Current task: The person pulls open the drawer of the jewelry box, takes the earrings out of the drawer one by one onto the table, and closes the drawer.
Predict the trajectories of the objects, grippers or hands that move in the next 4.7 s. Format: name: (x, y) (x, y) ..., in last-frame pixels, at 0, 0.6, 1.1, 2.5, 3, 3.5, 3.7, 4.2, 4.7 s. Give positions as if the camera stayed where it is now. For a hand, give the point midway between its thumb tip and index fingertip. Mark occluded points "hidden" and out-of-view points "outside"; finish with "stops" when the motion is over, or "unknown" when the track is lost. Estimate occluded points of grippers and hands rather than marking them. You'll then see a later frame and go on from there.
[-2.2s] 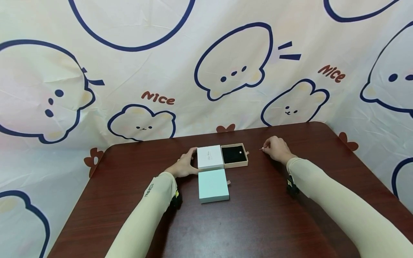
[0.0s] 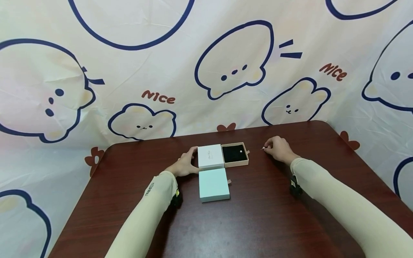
right hand: (261, 149) (261, 148) (257, 144) (242, 147) (239, 150) stops

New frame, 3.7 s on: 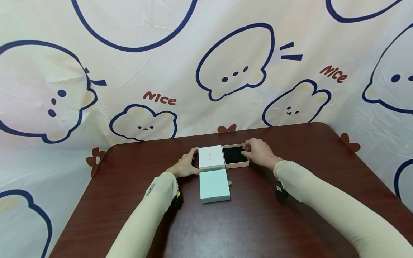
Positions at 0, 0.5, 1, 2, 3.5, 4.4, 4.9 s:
small pearl earring: (241, 153) (242, 153) (242, 152) (242, 152) (242, 147) (249, 144) (253, 145)
right hand: (238, 151) (238, 151) (237, 152) (237, 152) (239, 148) (246, 144) (250, 145)

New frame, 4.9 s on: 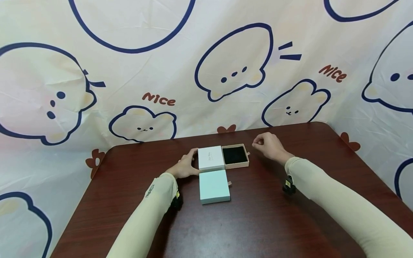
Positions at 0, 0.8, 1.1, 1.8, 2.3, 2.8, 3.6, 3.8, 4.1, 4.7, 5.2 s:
small pearl earring: (252, 145) (258, 149) (259, 149) (262, 152) stops
right hand: (249, 145) (255, 148) (256, 150) (258, 151) (260, 152) stops

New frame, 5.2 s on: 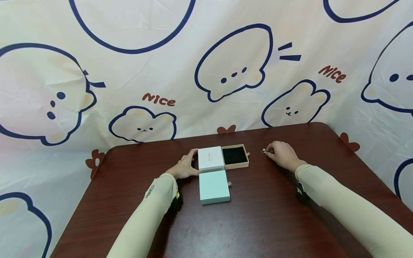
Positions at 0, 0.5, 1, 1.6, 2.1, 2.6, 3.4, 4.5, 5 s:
right hand: (262, 153) (263, 153) (264, 153) (260, 152) (257, 152) (255, 152) (250, 154) (244, 154) (243, 154)

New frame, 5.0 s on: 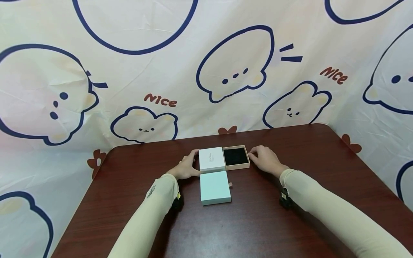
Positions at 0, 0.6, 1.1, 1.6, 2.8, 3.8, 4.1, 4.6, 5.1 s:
peach jewelry box drawer with black lining: (236, 157) (236, 157) (236, 157) (235, 157) (233, 157) (230, 158) (229, 158) (228, 158) (226, 158)
right hand: (244, 155) (244, 156) (245, 155) (244, 154) (241, 154) (238, 156) (238, 155) (237, 156) (234, 157)

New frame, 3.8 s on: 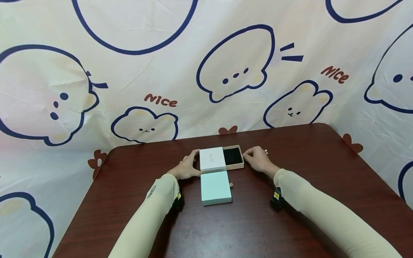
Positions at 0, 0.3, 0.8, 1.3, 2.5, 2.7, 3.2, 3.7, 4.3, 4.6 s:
peach jewelry box drawer with black lining: (230, 158) (230, 158) (229, 158) (226, 158) (223, 158) (223, 158) (221, 158) stops
right hand: (239, 156) (239, 155) (237, 156) (235, 157) (232, 157) (231, 157) (230, 157) stops

